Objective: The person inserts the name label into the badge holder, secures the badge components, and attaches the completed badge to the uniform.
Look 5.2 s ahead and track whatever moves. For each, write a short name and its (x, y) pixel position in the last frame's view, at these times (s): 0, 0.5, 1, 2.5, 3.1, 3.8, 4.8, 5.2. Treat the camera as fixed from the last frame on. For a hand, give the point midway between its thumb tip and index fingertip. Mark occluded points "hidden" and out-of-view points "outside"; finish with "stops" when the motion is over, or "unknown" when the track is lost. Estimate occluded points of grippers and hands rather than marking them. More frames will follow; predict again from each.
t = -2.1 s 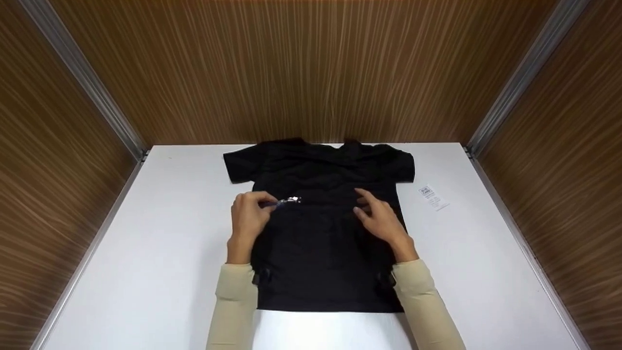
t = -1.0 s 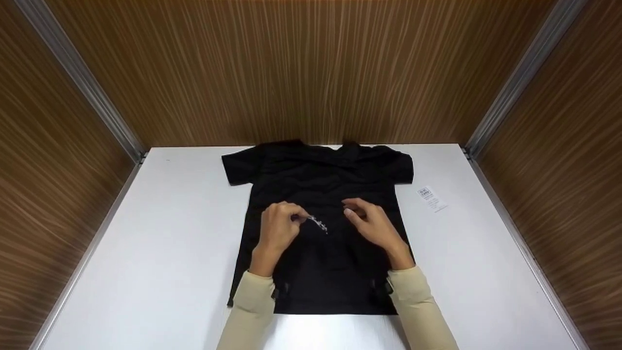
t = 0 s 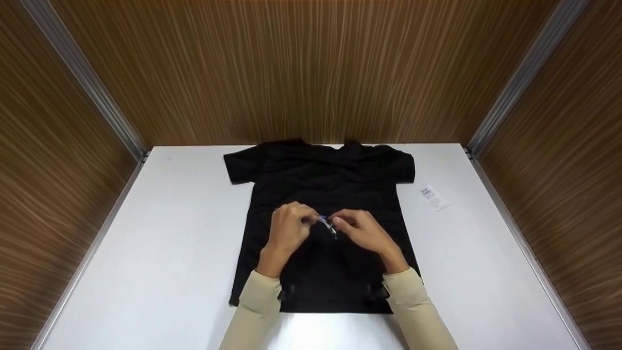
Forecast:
blue badge holder: (314, 220) (315, 219) (316, 219) (324, 216) stops
left hand: (321, 216) (322, 215) (323, 214) (333, 213) stops

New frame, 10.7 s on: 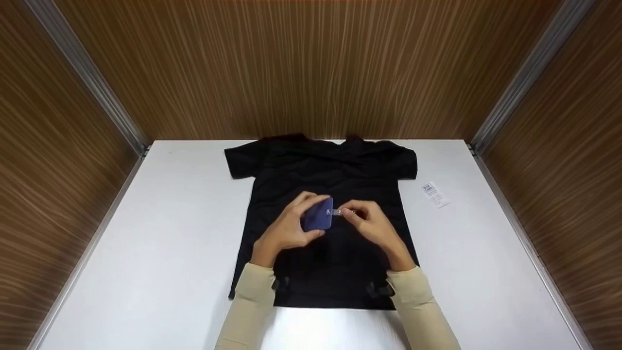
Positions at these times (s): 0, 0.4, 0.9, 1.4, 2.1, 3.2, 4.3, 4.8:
metal badge clip with clear strap: (340, 212) (340, 212) (342, 210) (348, 205) (351, 198) stops
right hand: (343, 210) (345, 210) (347, 209) (356, 204) (359, 199) (360, 195) (364, 194) (365, 193)

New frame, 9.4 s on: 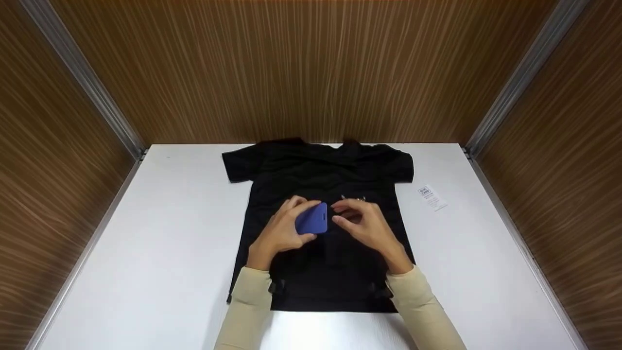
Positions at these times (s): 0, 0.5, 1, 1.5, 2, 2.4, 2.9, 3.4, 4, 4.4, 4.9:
blue badge holder: (310, 219) (310, 219) (314, 220) (320, 223) (320, 225) (321, 225) (323, 229) stops

